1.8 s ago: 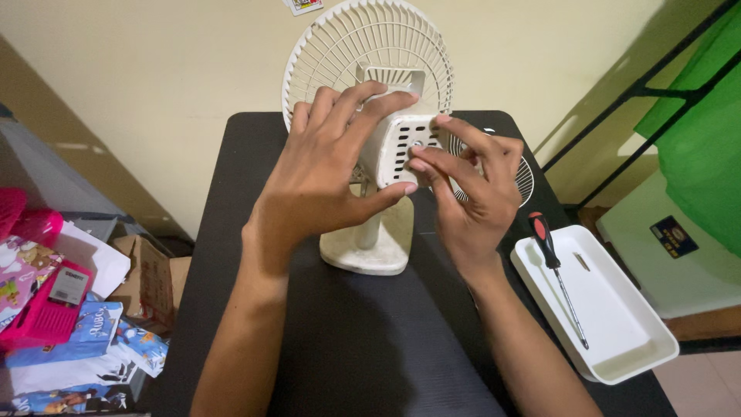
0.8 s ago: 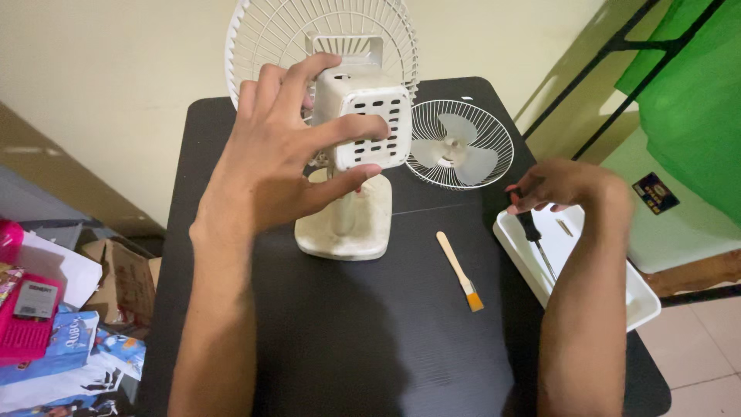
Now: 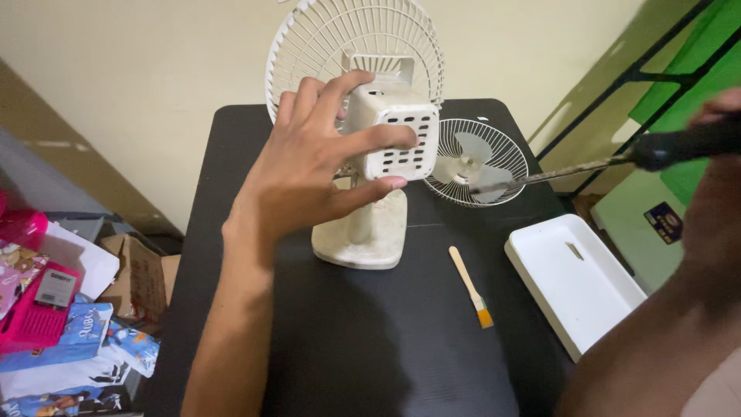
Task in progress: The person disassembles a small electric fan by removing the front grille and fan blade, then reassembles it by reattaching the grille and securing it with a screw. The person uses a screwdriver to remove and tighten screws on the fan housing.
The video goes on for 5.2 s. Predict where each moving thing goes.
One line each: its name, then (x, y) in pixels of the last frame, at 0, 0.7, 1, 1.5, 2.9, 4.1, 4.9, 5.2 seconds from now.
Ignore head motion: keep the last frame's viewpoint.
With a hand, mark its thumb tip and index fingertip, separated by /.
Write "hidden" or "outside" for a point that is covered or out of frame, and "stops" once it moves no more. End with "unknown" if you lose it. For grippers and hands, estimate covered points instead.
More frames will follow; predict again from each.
red and black screwdriver: (631, 158) (576, 156) (558, 175) (543, 210) (554, 179) (563, 175) (559, 175) (560, 184)
short silver screw: hidden (409, 147) (409, 141) (413, 142) (417, 131) stops
left hand: (402, 186)/(408, 140) (407, 189)/(403, 131) (402, 203)/(393, 111) (381, 191)/(398, 101) (369, 192)/(384, 71) (374, 197)/(384, 81) stops
right hand: (722, 154)/(700, 119) (705, 201)/(660, 161) (659, 233)/(653, 178) (586, 271)/(626, 232) (562, 212)/(624, 184) (600, 237)/(686, 176) (591, 210)/(642, 178) (586, 216)/(674, 154)

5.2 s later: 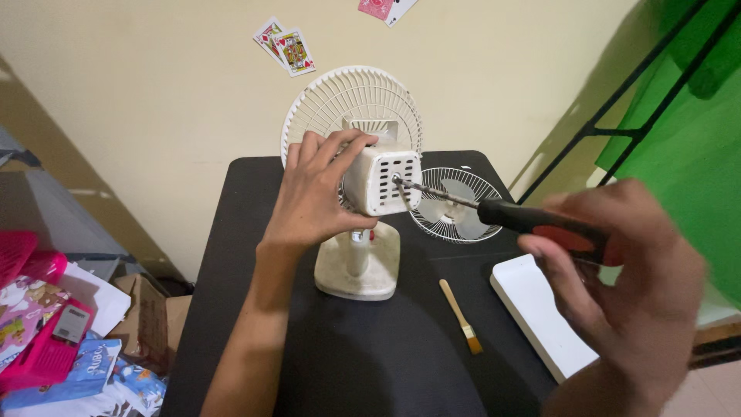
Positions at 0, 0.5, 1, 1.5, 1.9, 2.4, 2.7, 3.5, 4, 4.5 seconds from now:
red and black screwdriver: (496, 212) (497, 204) (492, 227) (497, 211) (499, 205) (488, 205) (490, 209) (489, 214) (490, 216) (494, 208)
right hand: (523, 236)/(568, 191) (536, 237)/(590, 191) (527, 259)/(572, 226) (542, 237)/(594, 200) (535, 242)/(598, 196) (548, 237)/(570, 192) (527, 255)/(566, 205) (511, 248)/(566, 210) (520, 228)/(574, 224) (558, 238)/(570, 203)

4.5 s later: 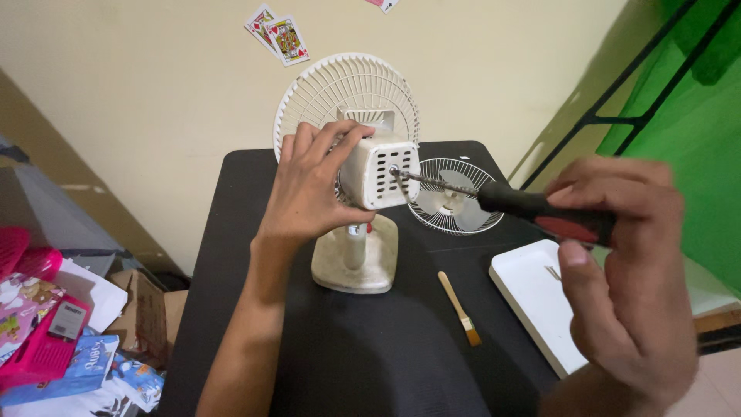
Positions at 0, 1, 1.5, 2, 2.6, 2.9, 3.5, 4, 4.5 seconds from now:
red and black screwdriver: (496, 198) (497, 202) (500, 207) (502, 200) (495, 205) (507, 197) (488, 212) (515, 190) (620, 217)
short silver screw: (395, 170) (396, 173) (395, 173) (396, 175) (395, 173) (395, 172) (394, 172) (359, 177) (359, 177)
left hand: (366, 225)/(372, 132) (368, 226)/(374, 134) (368, 227)/(372, 135) (369, 228)/(371, 136) (367, 228)/(370, 134) (365, 227)/(370, 136) (368, 228)/(371, 134) (367, 226)/(372, 137) (434, 208)/(406, 133)
right hand: (562, 228)/(576, 191) (537, 217)/(570, 194) (566, 192)/(584, 222) (567, 228)/(587, 192) (538, 213)/(592, 204) (553, 196)/(604, 206) (519, 234)/(552, 205) (587, 187)/(597, 199) (686, 122)/(644, 137)

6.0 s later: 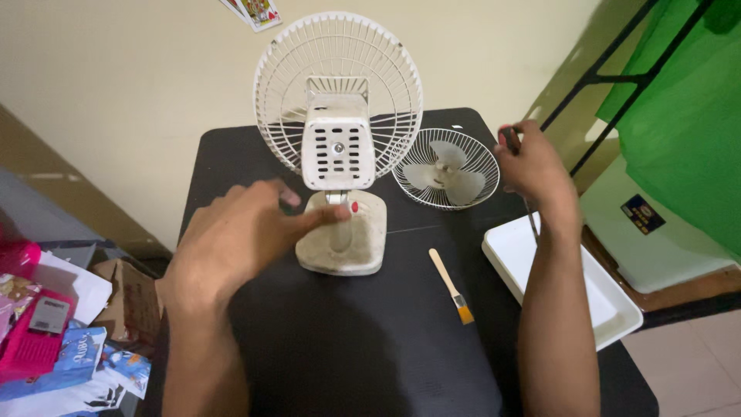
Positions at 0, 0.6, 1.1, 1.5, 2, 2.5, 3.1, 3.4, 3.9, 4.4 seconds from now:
red and black screwdriver: (523, 188) (519, 245) (514, 249) (510, 252) (504, 243) stops
left hand: (346, 213)/(288, 210) (336, 229)/(284, 208) (338, 230)/(284, 218) (335, 230)/(283, 221) (341, 237)/(290, 206) (358, 225)/(343, 211) (317, 215)/(320, 169) (300, 201)/(310, 162) (307, 182)/(310, 142) (241, 102)/(239, 79)
right hand: (497, 146)/(507, 134) (491, 224)/(489, 202) (488, 234)/(484, 207) (487, 235)/(482, 215) (482, 201)/(493, 184) (406, 140)/(424, 98) (411, 150)/(411, 150) (384, 173)/(380, 175) (370, 206)/(348, 187) (456, 159)/(471, 148)

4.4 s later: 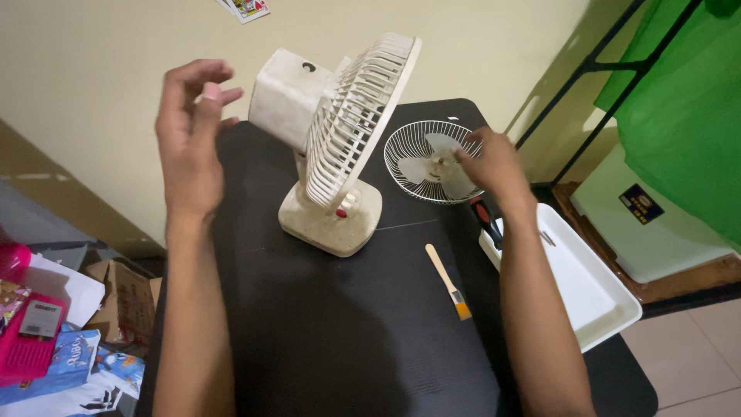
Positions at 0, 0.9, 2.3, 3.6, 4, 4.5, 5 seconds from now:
white desk fan body: (331, 141) (329, 140) (307, 127) (306, 128) (305, 129) (305, 128) (297, 137)
translucent three-blade fan propeller: (439, 166) (437, 163) (480, 104) (451, 150) (439, 167) (439, 167) (446, 161)
left hand: (220, 93)/(218, 68) (354, 181)/(273, 65) (185, 95)/(217, 73) (233, 108)/(233, 86) (275, 175)/(288, 152) (334, 182)/(330, 164) (329, 184)/(323, 170)
right hand: (452, 150)/(468, 139) (434, 184)/(456, 140) (469, 118)/(465, 102) (447, 150)/(461, 157) (442, 166)/(462, 164) (454, 153)/(469, 158) (479, 213)/(485, 198)

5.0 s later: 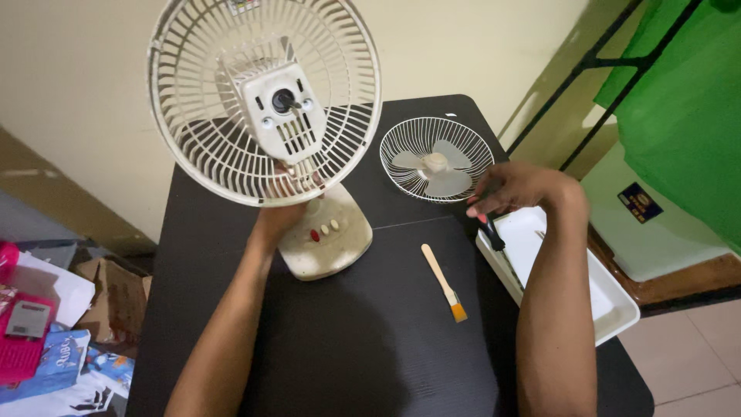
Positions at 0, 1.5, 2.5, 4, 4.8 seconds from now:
white desk fan body: (287, 137) (295, 151) stops
red and black screwdriver: (498, 246) (704, 223) (738, 283) (372, 267) (367, 271)
long dark screw: hidden hidden (548, 217) (337, 272) (334, 275)
left hand: (320, 185)/(314, 170) (299, 254)/(255, 209) (421, 325)/(416, 304) (327, 285)/(342, 267) (326, 286)/(339, 268)
right hand: (472, 215)/(478, 200) (687, 183)/(728, 175) (675, 225)/(713, 220) (474, 236)/(477, 222) (464, 239)/(465, 230)

